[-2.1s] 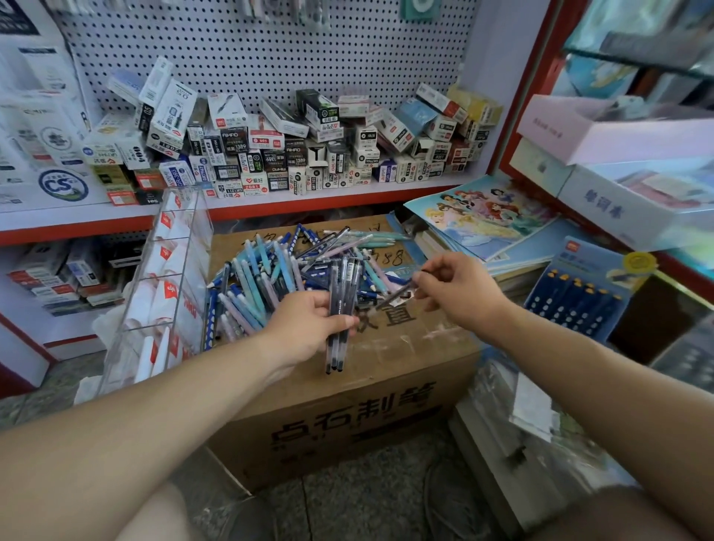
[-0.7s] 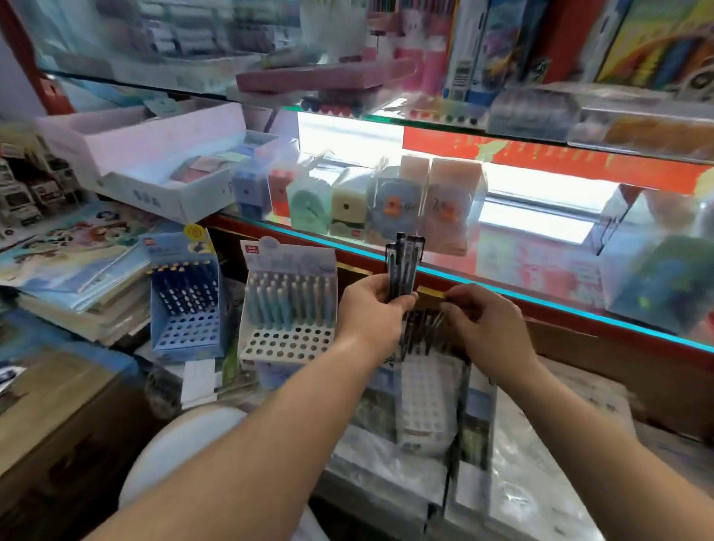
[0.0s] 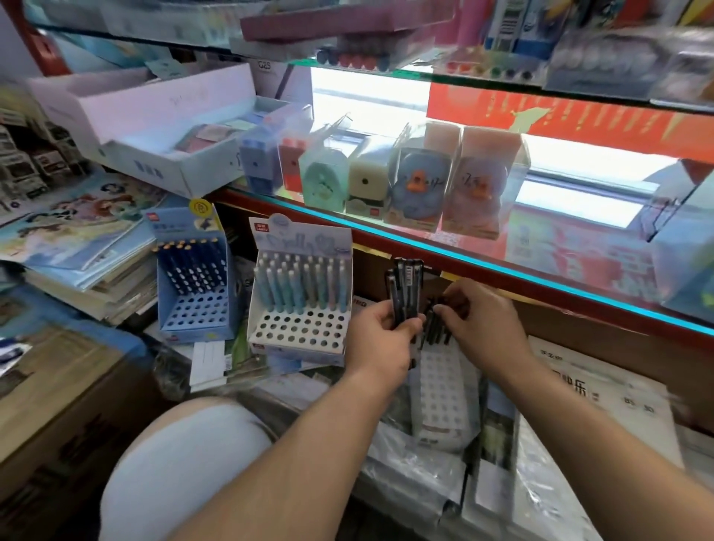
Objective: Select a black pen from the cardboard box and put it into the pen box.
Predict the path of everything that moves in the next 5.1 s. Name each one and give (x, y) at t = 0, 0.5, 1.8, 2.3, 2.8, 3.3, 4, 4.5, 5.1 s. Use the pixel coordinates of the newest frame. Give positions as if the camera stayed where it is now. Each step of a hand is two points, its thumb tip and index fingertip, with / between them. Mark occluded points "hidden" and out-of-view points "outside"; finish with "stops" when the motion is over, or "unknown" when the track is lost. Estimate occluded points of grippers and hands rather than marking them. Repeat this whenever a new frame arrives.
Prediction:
bunch of black pens: (405, 303) (420, 312) (415, 320) (423, 322) (415, 322) (416, 323) (418, 323) (408, 320) (414, 324)
black pen: hidden (434, 301) (450, 325) hidden hidden hidden hidden hidden hidden
black pen: hidden hidden hidden (435, 315) (482, 307) (462, 326) (451, 328) hidden hidden
left hand: (418, 319)/(422, 309) (428, 333)/(437, 320) (432, 341)/(433, 331) (436, 348)/(439, 334) (427, 345)/(429, 329) (429, 343)/(431, 329) (430, 347)/(432, 332) (419, 342)/(415, 324) (416, 343)/(415, 334)
right hand: (436, 304)/(443, 292) (426, 298)/(428, 285) (446, 320)/(455, 300) (437, 302)/(439, 289) (486, 276)/(500, 273) (462, 303)/(474, 296) (459, 301)/(461, 291) (471, 272)/(477, 269) (439, 304)/(443, 295)

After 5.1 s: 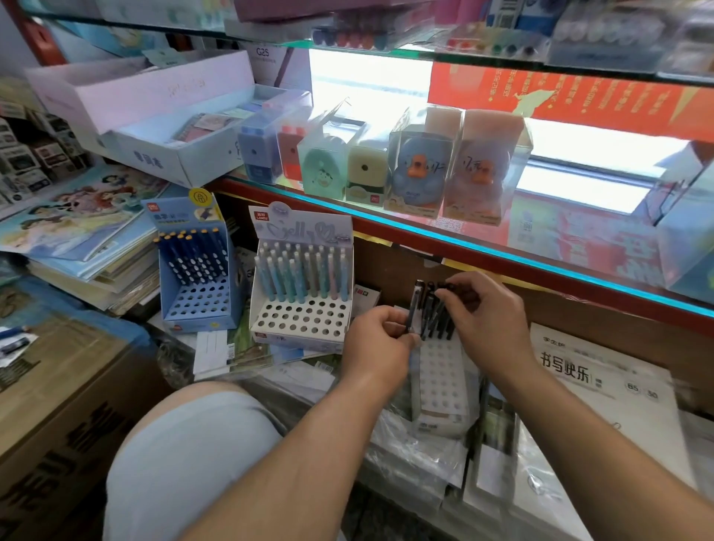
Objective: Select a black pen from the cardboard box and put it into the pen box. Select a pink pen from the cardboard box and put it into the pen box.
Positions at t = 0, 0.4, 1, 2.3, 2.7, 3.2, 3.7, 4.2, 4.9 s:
bunch of black pens: (415, 310) (416, 311) (448, 318) (447, 320) hidden hidden hidden hidden hidden
left hand: (417, 330)/(416, 321) (418, 330)/(415, 314) (439, 334)/(437, 314) (432, 368)/(420, 350) (435, 348)/(421, 331) (140, 280)/(96, 218) outside outside outside
right hand: (440, 290)/(444, 281) (430, 308)/(436, 293) (448, 288)/(448, 277) (442, 307)/(448, 287) (445, 309)/(447, 286) (228, 317)/(227, 234) outside outside outside

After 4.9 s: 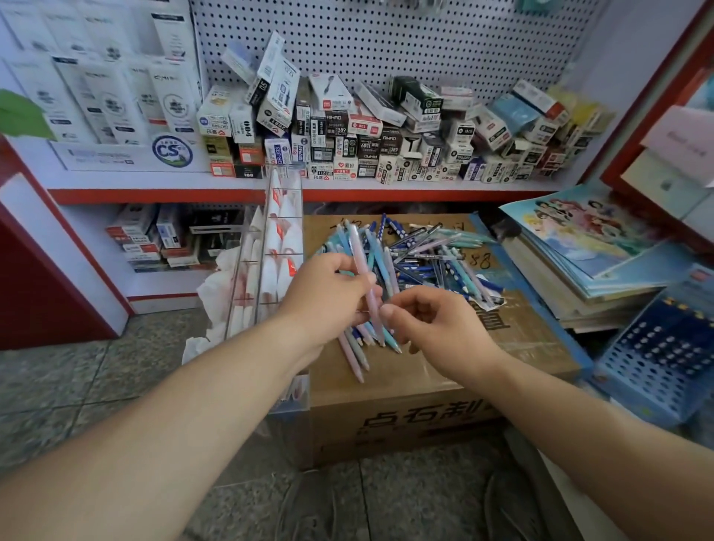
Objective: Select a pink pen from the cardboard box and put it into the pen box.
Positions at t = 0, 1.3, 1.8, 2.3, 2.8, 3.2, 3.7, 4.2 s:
pale green pen: hidden hidden hidden hidden (406, 273) (372, 253) hidden hidden
left hand: (371, 275)/(374, 277) (367, 286)/(367, 273) (372, 279)/(362, 268) (374, 283)/(374, 274) (376, 283)/(377, 274) (369, 272)/(376, 261) stops
right hand: (382, 311)/(383, 314) (399, 296)/(409, 298) (375, 307)/(378, 301) (395, 294)/(410, 294) (418, 295)/(417, 300) (395, 300)/(394, 299) (402, 284)/(405, 293) (389, 292)/(403, 297)

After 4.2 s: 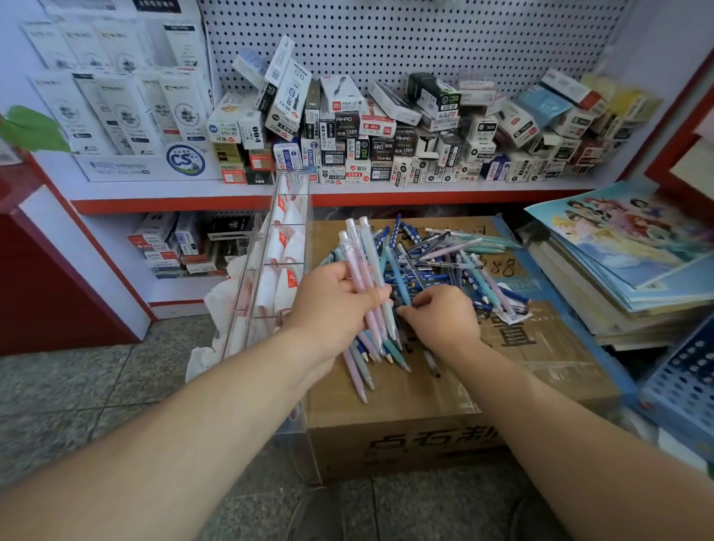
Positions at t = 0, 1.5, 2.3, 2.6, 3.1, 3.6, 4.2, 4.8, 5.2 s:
bunch of pastel pens: (367, 283) (416, 285) (429, 294) (443, 291) (634, 305) outside outside outside outside
light blue pen: (398, 279) (436, 282) hidden hidden hidden hidden hidden hidden outside
pink pen: hidden (508, 287) (490, 282) (509, 275) outside outside outside outside hidden
left hand: (385, 292)/(379, 274) (435, 296)/(431, 282) (443, 306)/(444, 287) (455, 304)/(456, 284) (645, 330)/(657, 313) outside outside outside outside
right hand: (399, 303)/(415, 309) (438, 329)/(442, 330) (487, 291)/(498, 288) (511, 292)/(508, 283) outside outside outside outside outside

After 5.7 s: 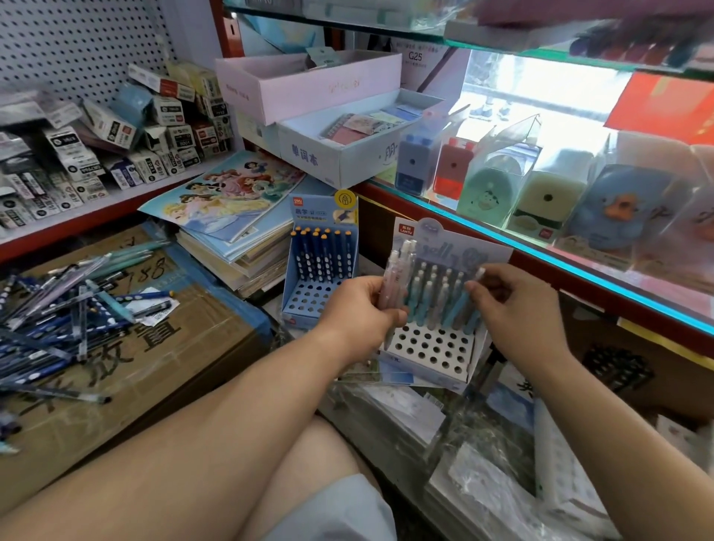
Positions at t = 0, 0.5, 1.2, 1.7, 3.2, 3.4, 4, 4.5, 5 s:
bunch of pastel pens: (395, 283) (405, 292) (417, 298) (417, 297) (415, 290) (423, 290) hidden hidden hidden
pink pen: hidden hidden hidden hidden hidden hidden (423, 299) (401, 288) (390, 293)
pale green pen: hidden hidden (458, 296) (470, 309) hidden hidden hidden hidden hidden
light blue pen: (462, 300) (451, 310) hidden hidden hidden hidden hidden hidden hidden
left hand: (404, 316)/(411, 297) (413, 323)/(414, 301) (426, 337)/(433, 316) (425, 335)/(428, 308) (423, 322)/(410, 300) (427, 323)/(416, 304) (435, 314)/(425, 299) (379, 322)/(366, 302) (380, 343)/(372, 322)
right hand: (470, 283)/(468, 272) (450, 305)/(456, 291) (472, 276)/(471, 270) (473, 300)/(472, 288) (498, 293)/(501, 283) (486, 302)/(486, 292) (466, 294)/(473, 277) (406, 274)/(408, 275) (391, 281)/(395, 278)

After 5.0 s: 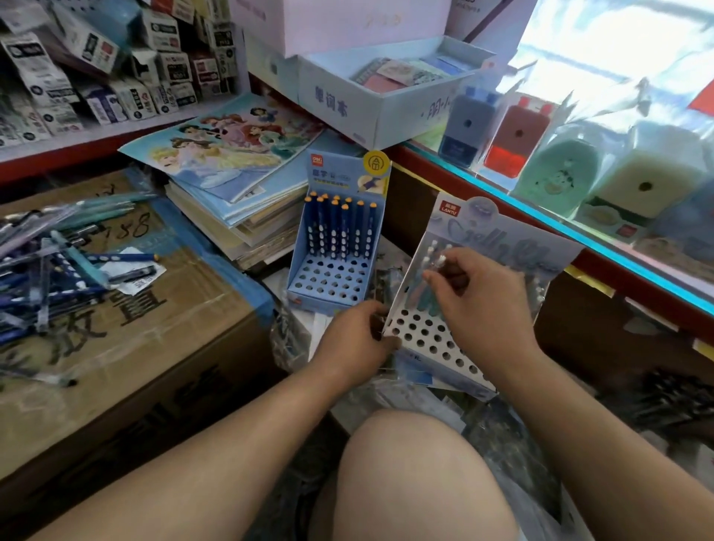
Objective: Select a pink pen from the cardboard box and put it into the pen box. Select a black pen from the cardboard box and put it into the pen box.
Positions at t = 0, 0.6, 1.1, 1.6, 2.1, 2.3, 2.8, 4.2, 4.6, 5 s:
pink pen: (424, 284) (416, 289) (412, 295) (411, 294) hidden hidden hidden hidden hidden hidden
left hand: (400, 338)/(391, 312) (398, 330)/(392, 317) (398, 329)/(392, 317) (383, 326)/(375, 306) (40, 352)/(1, 260) outside outside outside outside outside
right hand: (428, 270)/(432, 266) (423, 277)/(429, 254) (410, 271)/(421, 273) (408, 293)/(426, 274) (148, 367)/(117, 252) outside outside/(9, 345) (1, 321)/(7, 315) outside outside/(16, 289)

